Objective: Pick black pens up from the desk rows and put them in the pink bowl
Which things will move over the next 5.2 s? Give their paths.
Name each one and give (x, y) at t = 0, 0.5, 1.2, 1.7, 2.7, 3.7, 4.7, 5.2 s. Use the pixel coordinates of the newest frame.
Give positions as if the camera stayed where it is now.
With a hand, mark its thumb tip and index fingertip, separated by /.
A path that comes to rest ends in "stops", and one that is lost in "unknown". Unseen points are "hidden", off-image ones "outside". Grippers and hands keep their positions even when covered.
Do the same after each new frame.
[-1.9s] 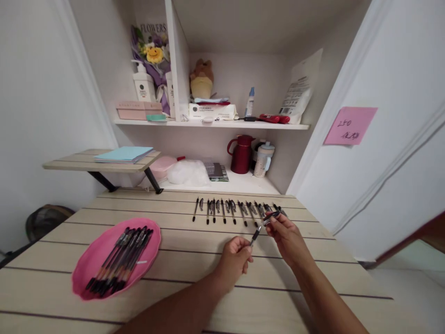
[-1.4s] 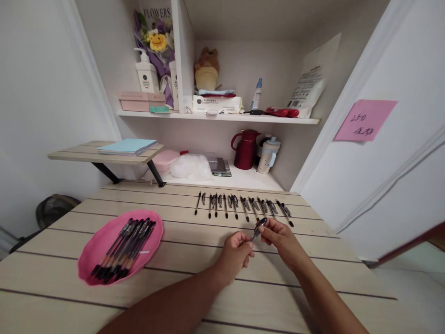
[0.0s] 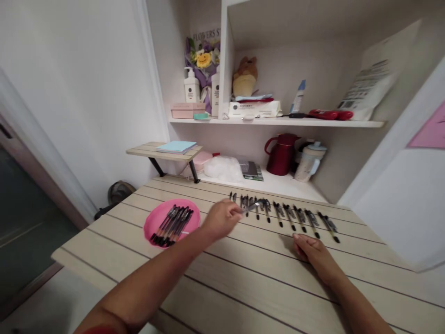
black pen: (243, 210) (168, 220) hidden hidden hidden hidden hidden hidden
black pen: (329, 227) (329, 227) (329, 227) (329, 223) (271, 235) (281, 235) stops
left hand: (241, 217)/(243, 216) (172, 221)/(170, 224) (263, 250)/(266, 253) (284, 261)/(288, 262) (272, 227)/(273, 237) (282, 238)/(281, 246) (282, 241)/(278, 247) (280, 239)/(276, 245)
right hand: (294, 236)/(301, 253) (292, 238)/(300, 255) (296, 227)/(301, 242) (334, 234)/(337, 239) (335, 227)/(342, 232) (303, 222)/(300, 221) (299, 225)/(297, 231) (304, 225)/(294, 221)

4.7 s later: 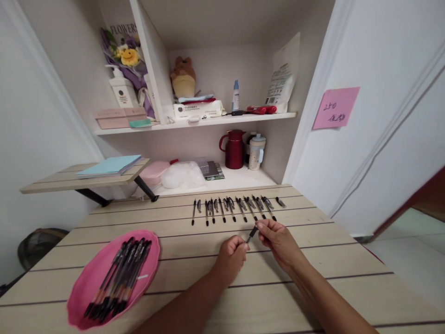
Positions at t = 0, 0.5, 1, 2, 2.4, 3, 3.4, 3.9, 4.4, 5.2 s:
black pen cap: (280, 201) (280, 201) (280, 201) (280, 201) (280, 201) (280, 201) (279, 200) (271, 209) (264, 214) (252, 226)
right hand: (258, 224)/(258, 228) (261, 223)/(253, 220) (260, 224)/(256, 225) (257, 227)/(260, 232) (258, 228)/(259, 228) (263, 217)/(259, 218) (279, 201)/(280, 200) (267, 212)/(269, 212) (259, 218)/(260, 214) (247, 232)/(253, 237)

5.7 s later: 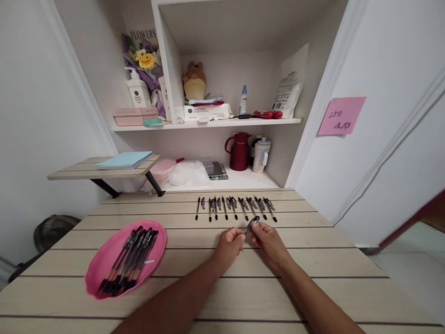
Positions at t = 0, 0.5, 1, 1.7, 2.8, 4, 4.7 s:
black pen: (246, 231) (183, 220) (121, 258) hidden hidden hidden hidden
black pen cap: (253, 222) (195, 215) hidden hidden hidden hidden hidden
black pen: (270, 211) (270, 211) (270, 211) (270, 211) (228, 240) (240, 238) (247, 242)
left hand: (246, 236)/(243, 240) (185, 225)/(185, 223) (124, 256)/(122, 257) (129, 253)/(132, 238) (226, 230)/(230, 236) (236, 239)/(240, 248) (242, 245)/(245, 255)
right hand: (253, 223)/(253, 233) (243, 240)/(246, 249) (241, 243)/(243, 246) (239, 241)/(245, 251) (247, 237)/(249, 243) (257, 219)/(257, 216) (256, 220)/(255, 220)

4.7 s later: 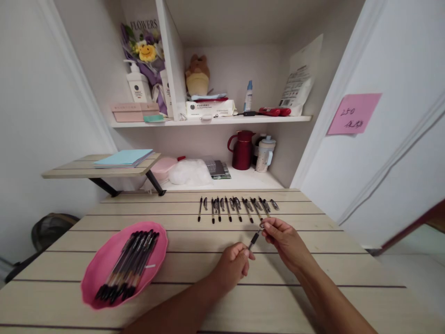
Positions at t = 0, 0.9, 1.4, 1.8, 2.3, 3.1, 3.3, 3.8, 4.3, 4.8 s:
black pen: (251, 244) (251, 246) (251, 246) (250, 247) (250, 246) (241, 234) stops
black pen cap: (274, 204) (274, 204) (274, 204) (274, 204) (274, 204) (274, 204) (274, 204) (274, 204) (273, 204) (258, 208)
left hand: (249, 251)/(252, 260) (250, 252)/(253, 262) (249, 252)/(252, 262) (249, 252)/(252, 261) (249, 252)/(252, 261) (241, 237)/(245, 243) (238, 235)/(244, 241) (238, 236)/(242, 243) stops
right hand: (264, 224)/(263, 224) (260, 234)/(259, 235) (259, 235)/(257, 234) (259, 234)/(261, 235) (260, 234)/(258, 234) (247, 221)/(247, 222) (245, 219)/(241, 217) (271, 198)/(272, 198) (268, 207)/(272, 211) (254, 211)/(253, 207)

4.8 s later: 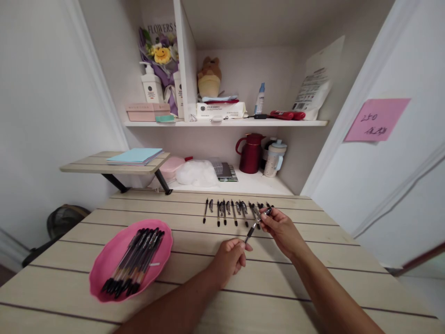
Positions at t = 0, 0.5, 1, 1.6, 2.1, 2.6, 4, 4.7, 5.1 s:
black pen: (248, 238) (245, 239) (245, 238) (183, 214) (120, 259) hidden hidden hidden hidden
black pen cap: (266, 213) (253, 226) (252, 225) (188, 201) hidden hidden hidden hidden hidden
black pen: (274, 216) (274, 216) (274, 216) (274, 216) (274, 216) (274, 216) (240, 243) (250, 240) (252, 240)
left hand: (246, 244)/(251, 251) (244, 242)/(249, 251) (244, 242)/(248, 249) (184, 220)/(185, 210) (122, 256)/(125, 252) (155, 236)/(159, 230) (243, 234)/(245, 242) (251, 245)/(254, 251) (253, 248)/(256, 254)
right hand: (262, 216)/(261, 213) (248, 230)/(247, 228) (248, 231)/(249, 234) (243, 246)/(251, 251) (243, 245)/(248, 251) (242, 242)/(247, 248) (281, 216)/(286, 210) (276, 219)/(275, 221) (271, 218)/(270, 216)

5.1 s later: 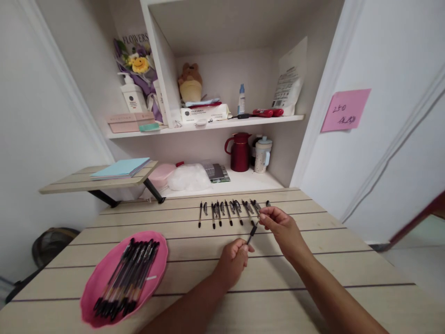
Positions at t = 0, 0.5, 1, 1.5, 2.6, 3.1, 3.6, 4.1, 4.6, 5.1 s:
right hand: (261, 215)/(260, 213) (255, 221)/(258, 215) (256, 223)/(251, 221) (257, 225)/(257, 225) (256, 225)/(254, 223) (256, 225)/(252, 224) (256, 226)/(253, 224) (263, 206)/(258, 207) (266, 207)/(270, 207) (261, 211)/(257, 208)

